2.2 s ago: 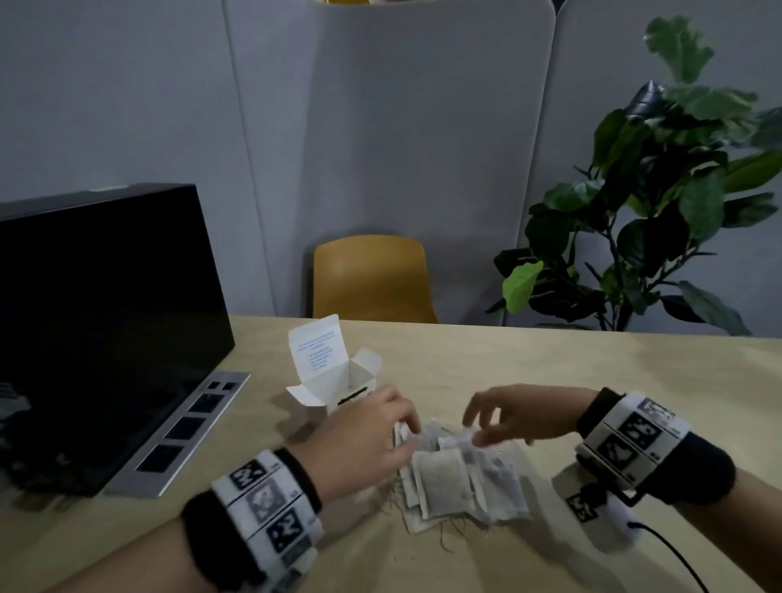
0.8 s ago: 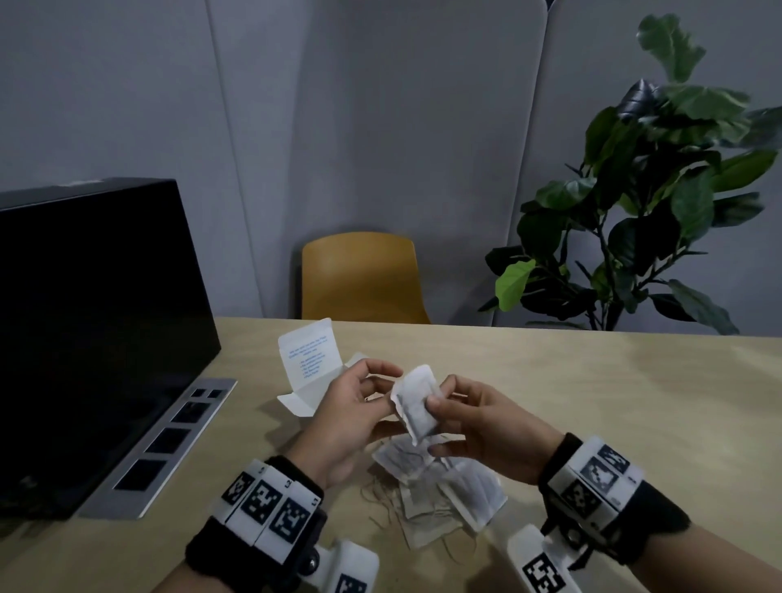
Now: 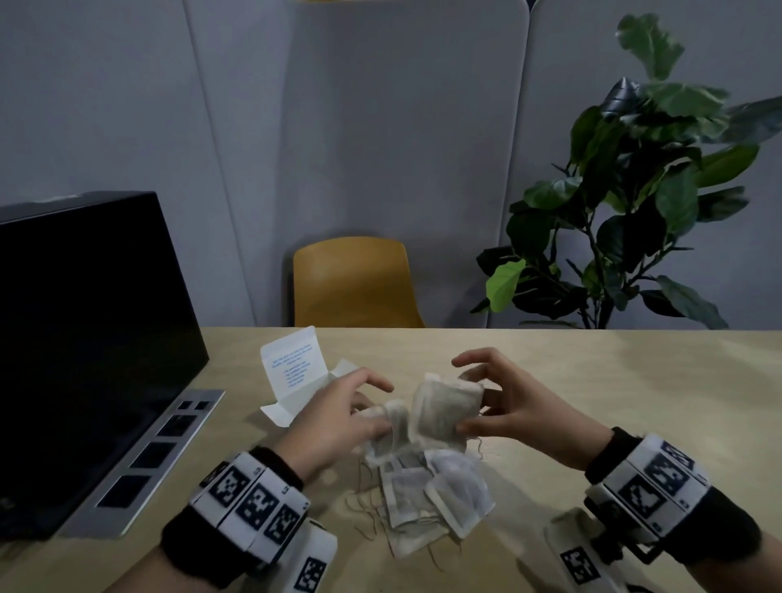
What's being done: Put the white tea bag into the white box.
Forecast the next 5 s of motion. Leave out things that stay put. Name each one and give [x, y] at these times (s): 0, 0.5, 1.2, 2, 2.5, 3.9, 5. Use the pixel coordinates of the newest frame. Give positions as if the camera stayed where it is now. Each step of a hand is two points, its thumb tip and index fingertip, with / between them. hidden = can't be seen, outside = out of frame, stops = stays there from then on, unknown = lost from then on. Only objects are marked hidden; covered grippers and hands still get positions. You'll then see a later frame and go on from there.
white Lagundi tea box: [305, 397] [305, 397] [316, 412] [321, 425] [323, 426] [329, 427] [324, 396]
bunch of white tea bags: [434, 416] [366, 382] [308, 346] [353, 287] [308, 289] hidden [350, 389]
bunch of white tea bags: [458, 498] [458, 498] [458, 498] [458, 498] [458, 498] [458, 498] [438, 451]
left hand: [396, 417]/[396, 384] [364, 387]/[358, 360] [320, 433]/[304, 377] [311, 444]/[314, 376] [309, 444]/[312, 376] [313, 443]/[317, 376] [412, 455]/[405, 440]
right hand: [456, 431]/[452, 373] [377, 381]/[371, 340] [327, 352]/[325, 335] [359, 296]/[356, 281] [318, 297]/[316, 281] [348, 403]/[333, 411] [453, 455]/[463, 438]

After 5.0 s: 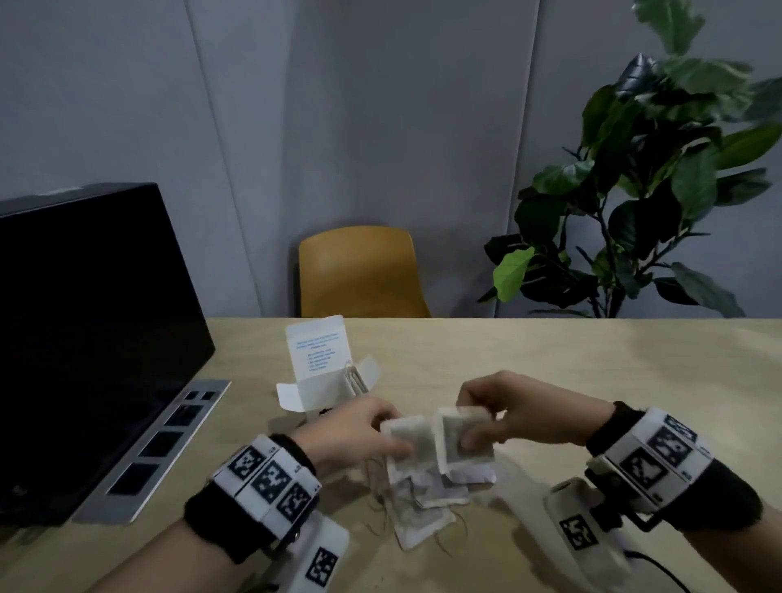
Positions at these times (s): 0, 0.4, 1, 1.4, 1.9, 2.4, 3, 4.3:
white Lagundi tea box: [330, 390] [330, 390] [330, 390] [330, 390] [330, 390] [337, 411] stops
bunch of white tea bags: [440, 443] [408, 410] [384, 411] [392, 409] [353, 369] [310, 283] [348, 306] [316, 294]
left hand: [415, 446]/[408, 431] [406, 415]/[416, 394] [371, 409]/[384, 394] [361, 387]/[389, 393] [347, 372]/[354, 358] [321, 416]/[282, 342] [318, 432]/[303, 359] [315, 433]/[308, 372]
right hand: [456, 447]/[466, 430] [410, 385]/[417, 375] [476, 449]/[468, 434] [397, 382]/[379, 369] [354, 380]/[351, 357] [316, 295]/[320, 277] [355, 309]/[355, 294] [325, 302]/[322, 286]

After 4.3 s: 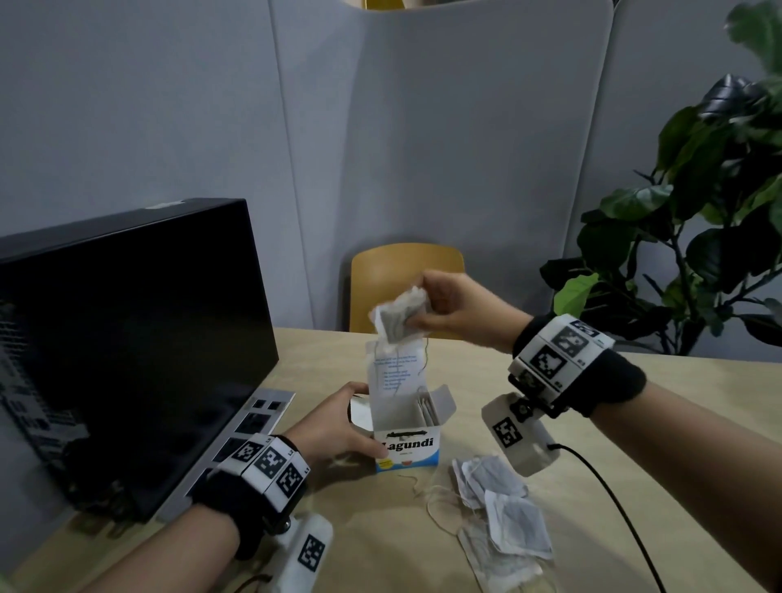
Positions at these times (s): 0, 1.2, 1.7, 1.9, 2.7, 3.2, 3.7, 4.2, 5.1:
white Lagundi tea box: [406, 437] [406, 440] [399, 408] [399, 408] [399, 408] [399, 408] [399, 408] [399, 408] [402, 432]
bunch of white tea bags: [401, 317] hidden [417, 411] [417, 411] [417, 411] [417, 411] hidden hidden hidden
bunch of white tea bags: [507, 509] [507, 509] [507, 509] [509, 509] [520, 440] [533, 433] [490, 433] [447, 422] [421, 315]
left hand: [385, 457]/[376, 392] [386, 458]/[383, 400] [488, 458]/[503, 433] [500, 463]/[505, 433] [500, 412]/[521, 416] [512, 464]/[515, 423] [473, 438]/[476, 356] [445, 422]/[445, 333] [384, 444]/[379, 375]
right hand: [408, 325]/[408, 309] [416, 420]/[400, 427] [527, 535]/[532, 506] [531, 539]/[529, 515] [530, 448]/[518, 413] [546, 429]/[544, 416] [486, 430]/[500, 417] [436, 416]/[418, 366] [423, 318]/[423, 304]

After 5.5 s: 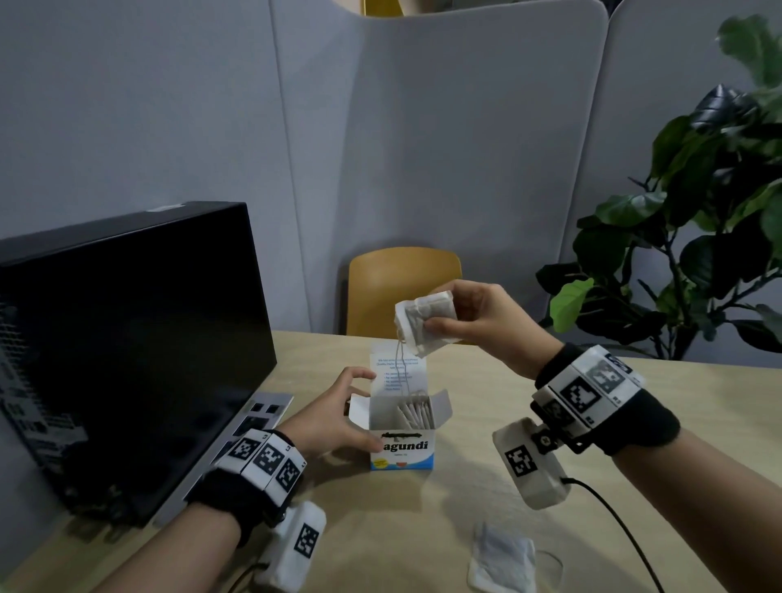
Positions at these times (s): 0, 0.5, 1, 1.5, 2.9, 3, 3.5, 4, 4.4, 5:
white Lagundi tea box: [402, 437] [402, 437] [402, 438] [402, 441] [405, 444] [406, 443] [425, 455] [433, 469] stops
bunch of white tea bags: [425, 323] [401, 352] [408, 352] [385, 418] hidden hidden hidden hidden hidden hidden
single white tea bag: [502, 560] [502, 560] [502, 560] [502, 560] [502, 560] [502, 560] [503, 569] [444, 380] [412, 433] [409, 446]
left hand: [384, 447]/[379, 377] [382, 448]/[378, 378] [381, 448]/[378, 380] [383, 448]/[379, 378] [386, 448]/[384, 380] [388, 448]/[384, 379] [405, 468]/[407, 388] [411, 478]/[416, 394] stops
right hand: [426, 327]/[426, 312] [406, 353]/[410, 342] [410, 352]/[396, 344] [393, 412]/[379, 417] [402, 422]/[370, 412] [403, 424]/[374, 416] [510, 564]/[472, 514] [441, 382]/[445, 374] [410, 427]/[409, 424] [408, 433]/[393, 429]

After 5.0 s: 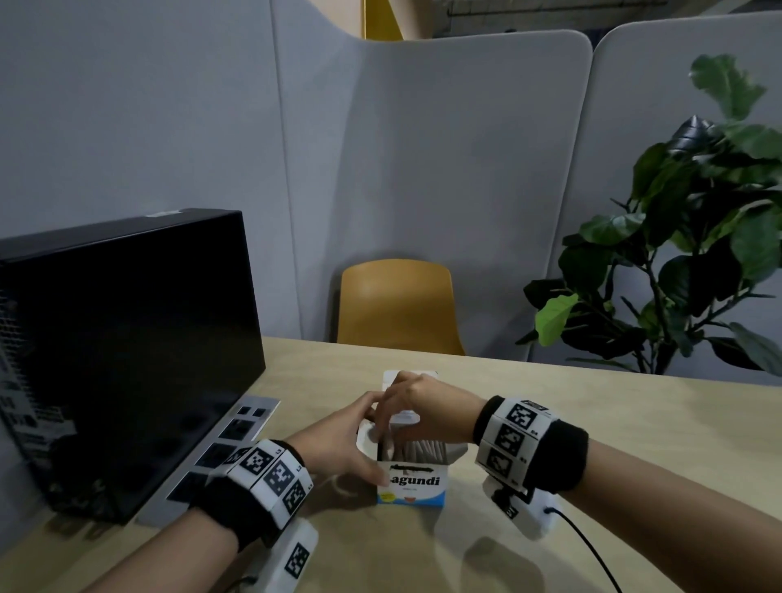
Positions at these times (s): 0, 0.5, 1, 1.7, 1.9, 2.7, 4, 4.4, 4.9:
left hand: [393, 482]/[400, 399] [389, 484]/[402, 399] [390, 482]/[399, 396] [392, 482]/[399, 396] [391, 482]/[401, 398] [391, 424]/[372, 374] [400, 457]/[403, 411] [399, 453]/[404, 411] [396, 497]/[403, 419]
right hand: [389, 435]/[375, 431] [380, 471]/[369, 456] [397, 428]/[400, 429] [399, 449]/[372, 444] [403, 453]/[377, 453] [461, 365]/[451, 364] [410, 466]/[392, 426] [411, 469]/[393, 428] [413, 500]/[395, 426]

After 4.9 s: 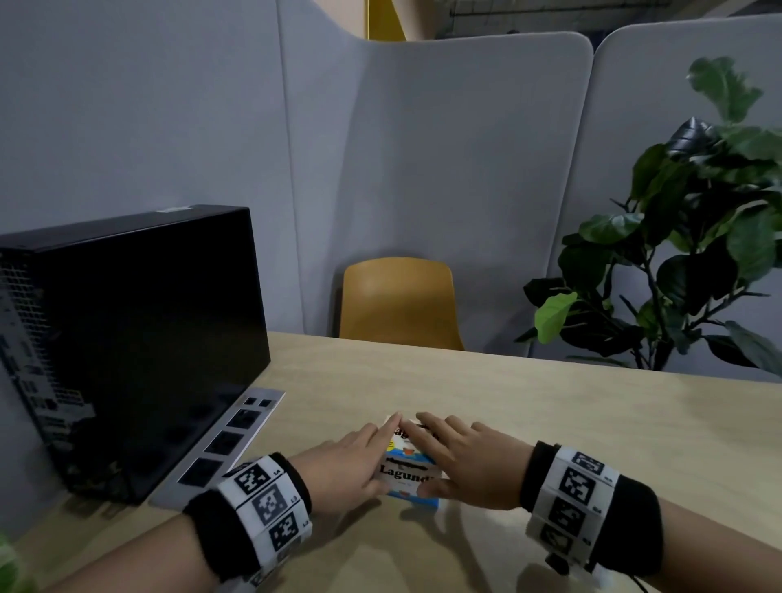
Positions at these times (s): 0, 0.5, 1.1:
white Lagundi tea box: [409, 470] [377, 464] [361, 485]
left hand: [398, 482]/[404, 409] [296, 436]/[304, 403] outside/[59, 513]
right hand: [414, 485]/[397, 415] [382, 474]/[367, 402] [366, 497]/[352, 420]

